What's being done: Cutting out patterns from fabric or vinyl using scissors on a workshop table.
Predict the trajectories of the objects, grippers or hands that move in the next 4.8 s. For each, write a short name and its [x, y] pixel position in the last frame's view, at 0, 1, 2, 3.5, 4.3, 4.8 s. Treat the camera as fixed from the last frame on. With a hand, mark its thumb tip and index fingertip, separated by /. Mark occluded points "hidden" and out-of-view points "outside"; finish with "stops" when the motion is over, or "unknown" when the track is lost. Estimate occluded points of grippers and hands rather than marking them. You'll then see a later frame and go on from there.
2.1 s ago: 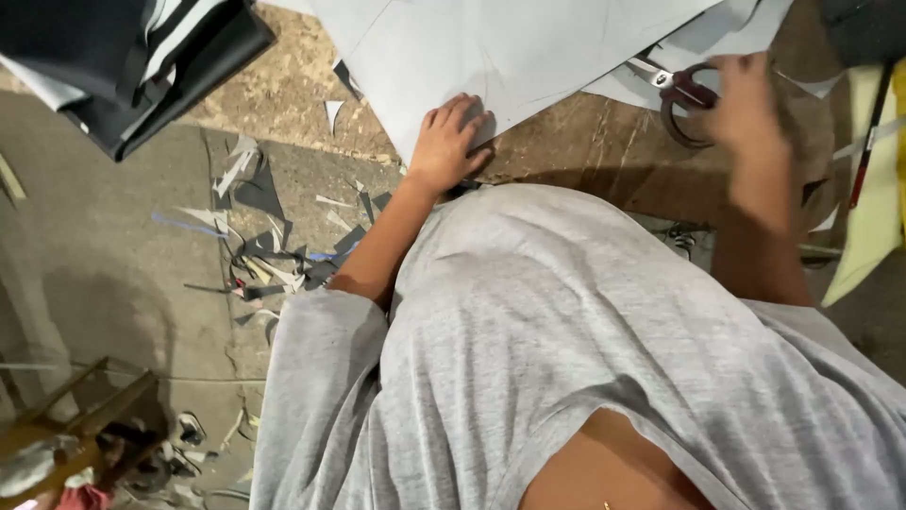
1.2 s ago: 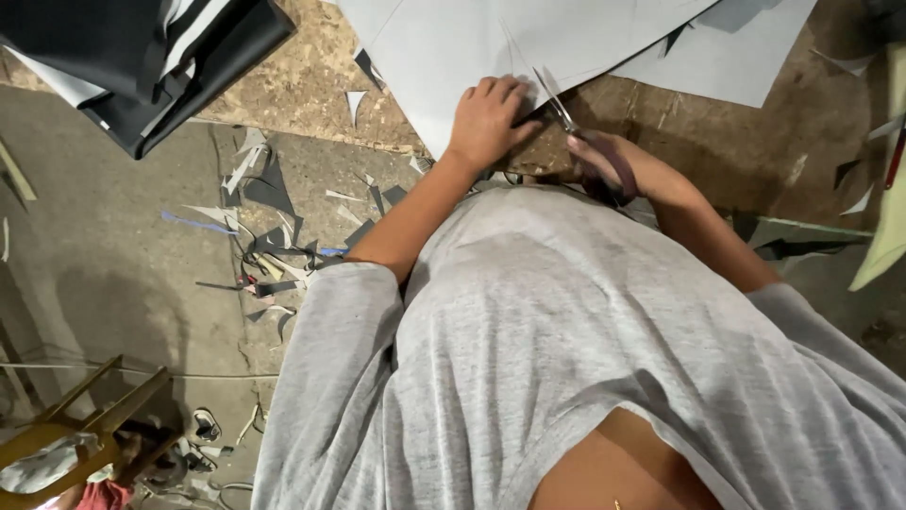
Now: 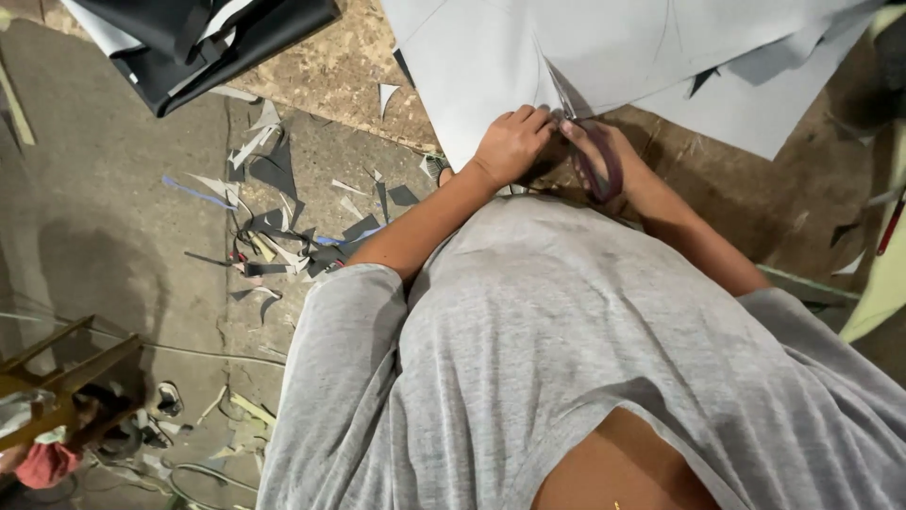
maroon-handled scissors: [583, 135] [550, 54] [529, 32] [608, 129] [610, 131] [622, 119]
large grey vinyl sheet with traced patterns: [595, 50] [589, 26] [534, 110] [787, 56] stops
grey-backed black vinyl pattern piece: hidden hidden hidden [525, 49] [541, 56] [553, 60]
left hand: [552, 127]/[549, 127] [540, 133]/[544, 129] [489, 128]/[486, 106] [555, 96]/[563, 72] [592, 114]/[592, 96] [581, 136]/[592, 121]
right hand: [563, 124]/[570, 149] [521, 28]/[523, 51] [501, 47]/[529, 39] [599, 103]/[580, 130] [603, 103]/[584, 143] [612, 94]/[601, 121]

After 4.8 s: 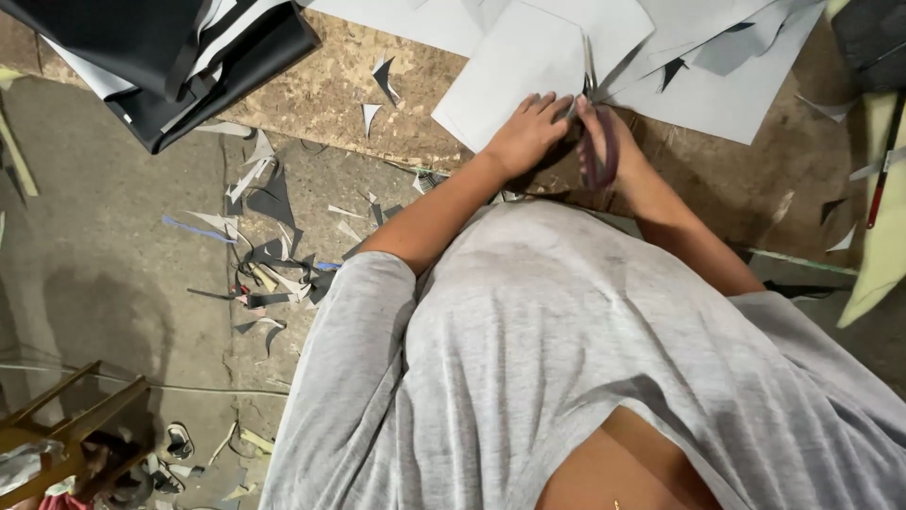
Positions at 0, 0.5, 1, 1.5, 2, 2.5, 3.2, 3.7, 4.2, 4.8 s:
maroon-handled scissors: [593, 116] [600, 114] [601, 140] [618, 122] [615, 117] [612, 100] [685, 94] [717, 140] [624, 135] [620, 134]
grey-backed black vinyl pattern piece: [524, 68] [521, 76] [502, 89] [504, 87] [507, 90] [512, 101] [525, 110] [582, 48] [492, 41] [521, 28]
left hand: [558, 137]/[567, 122] [556, 144]/[564, 135] [528, 129]/[544, 104] [519, 141]/[557, 108] [520, 144]/[560, 112] [550, 162]/[564, 131] [572, 91]/[603, 52] [559, 9]/outside [496, 36]/[479, 26] [496, 14]/outside
right hand: [579, 93]/[574, 120] [586, 84]/[584, 124] [587, 124]/[580, 157] [592, 112]/[600, 129] [590, 107]/[598, 127] [584, 88]/[595, 114] [680, 68]/[659, 89] [720, 119]/[695, 142] [606, 129]/[610, 150] [612, 135]/[599, 137]

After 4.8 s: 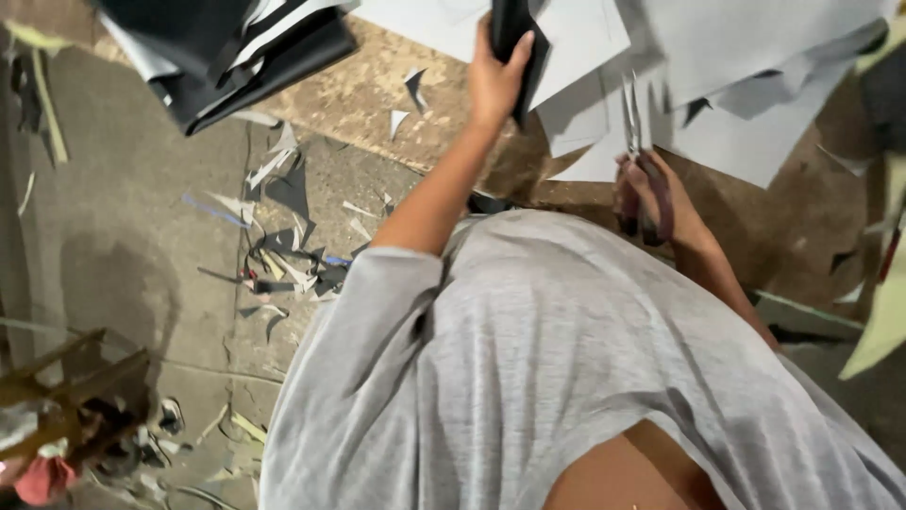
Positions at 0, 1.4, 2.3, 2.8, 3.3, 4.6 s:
maroon-handled scissors: [638, 163] [661, 155] [663, 155] [671, 150] [687, 155] [649, 167]
grey-backed black vinyl pattern piece: [552, 50] [579, 72] [581, 69] [596, 78] [580, 80] [581, 53]
left hand: [529, 34]/[499, 11] [561, 79]/[531, 32] [557, 81]/[526, 34] [566, 96]/[542, 48] [554, 102]/[539, 36] [579, 85]/[544, 20]
right hand: [630, 163]/[617, 163] [644, 168]/[635, 145] [642, 169]/[640, 152] [648, 158]/[653, 154] [664, 164]/[662, 139] [628, 187]/[628, 164]

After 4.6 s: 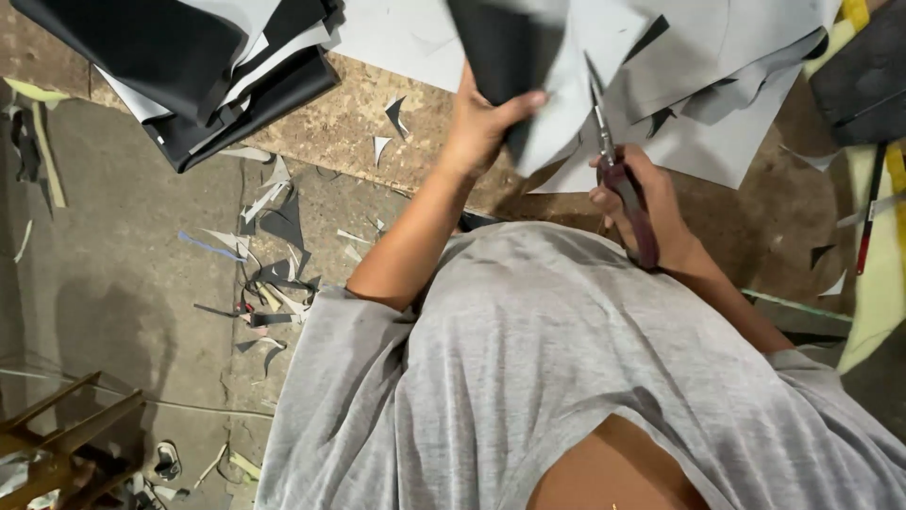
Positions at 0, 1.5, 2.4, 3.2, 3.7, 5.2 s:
maroon-handled scissors: [614, 170] [625, 162] [632, 143] [677, 178] [724, 194] [600, 177]
large grey vinyl sheet with traced patterns: [722, 40] [722, 40] [722, 40] [722, 40] [722, 40] [617, 84]
grey-backed black vinyl pattern piece: [545, 71] [550, 96] [529, 119] [268, 52] stops
grey vinyl offcut with pointed tail: [571, 174] [571, 174] [571, 174] [571, 174] [642, 153] [558, 202]
left hand: [544, 99]/[507, 43] [541, 135]/[508, 36] [517, 171]/[526, 57] [547, 93]/[534, 50] [648, 221]/[646, 221] [561, 148]/[565, 143]
right hand: [595, 189]/[596, 169] [601, 185]/[599, 146] [608, 181]/[613, 138] [659, 172]/[662, 179] [700, 196]/[707, 193] [582, 164]/[591, 209]

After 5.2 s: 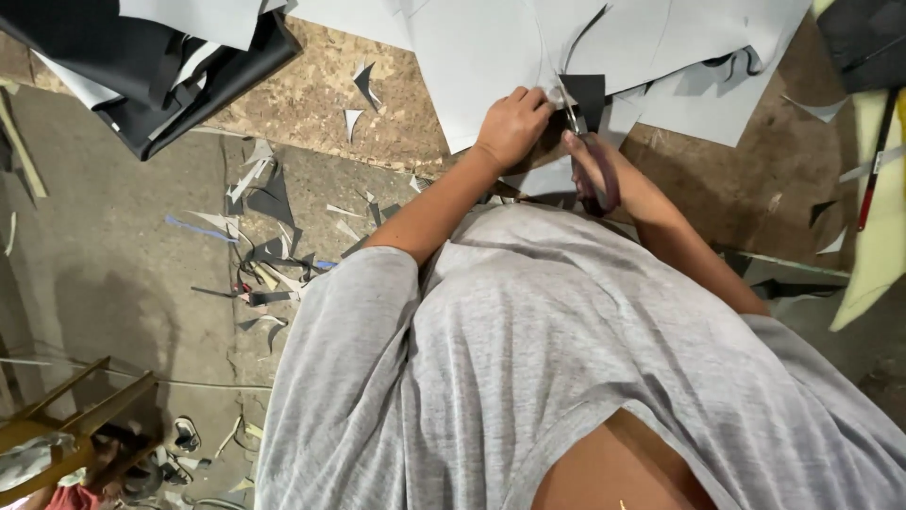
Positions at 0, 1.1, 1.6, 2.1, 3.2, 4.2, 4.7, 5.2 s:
maroon-handled scissors: [585, 144] [558, 105] [540, 61] [525, 19] [541, 118] [545, 109] [545, 92] [545, 77]
large grey vinyl sheet with traced patterns: [595, 42] [596, 43] [594, 13] [557, 8] [600, 4] stops
grey-backed black vinyl pattern piece: hidden hidden hidden hidden [454, 81] [458, 81] [473, 80] [476, 77]
left hand: [544, 112]/[548, 106] [533, 121]/[527, 128] [523, 125]/[522, 127] [514, 133]/[520, 131] [487, 132]/[503, 101] [511, 156]/[520, 113] [512, 176]/[531, 128] [510, 159]/[530, 135]
right hand: [564, 131]/[576, 180] [532, 85]/[545, 107] [511, 39]/[532, 80] outside/[503, 66] [520, 98]/[529, 131] [519, 93]/[535, 121] [516, 81]/[537, 103] [512, 66]/[533, 87]

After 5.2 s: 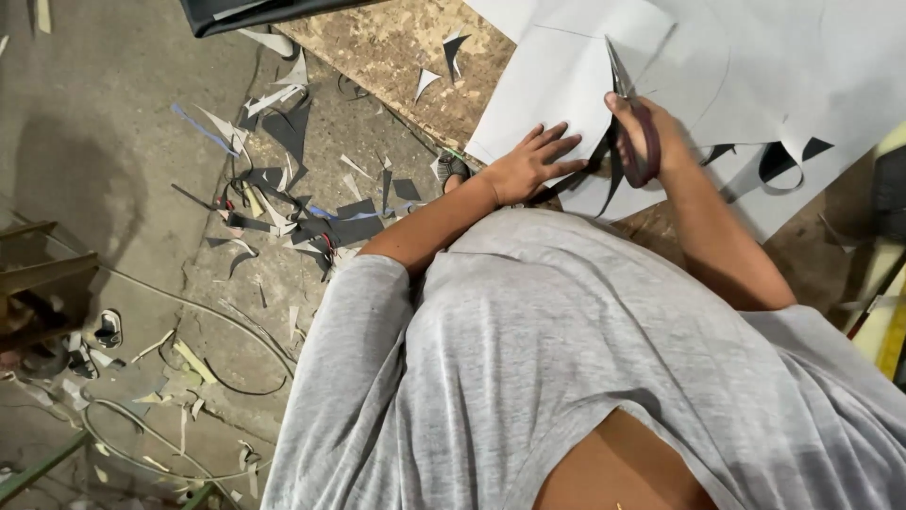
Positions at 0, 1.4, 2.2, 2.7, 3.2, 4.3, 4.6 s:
maroon-handled scissors: [630, 113] [609, 147] [606, 119] [600, 115] [608, 120] [643, 75] [734, 25]
grey-backed black vinyl pattern piece: [559, 88] [513, 96] [514, 101] [514, 111] [513, 111] [615, 119] [578, 51]
left hand: [559, 177]/[587, 161] [567, 127]/[563, 130] [568, 143]/[566, 144] [573, 154]/[572, 149] [572, 153]/[570, 145] [599, 116]/[598, 40] [515, 36]/[516, 22]
right hand: [608, 91]/[612, 118] [587, 135]/[596, 155] [581, 107]/[590, 131] [580, 100]/[588, 123] [580, 107]/[590, 132] [626, 121]/[617, 76] outside

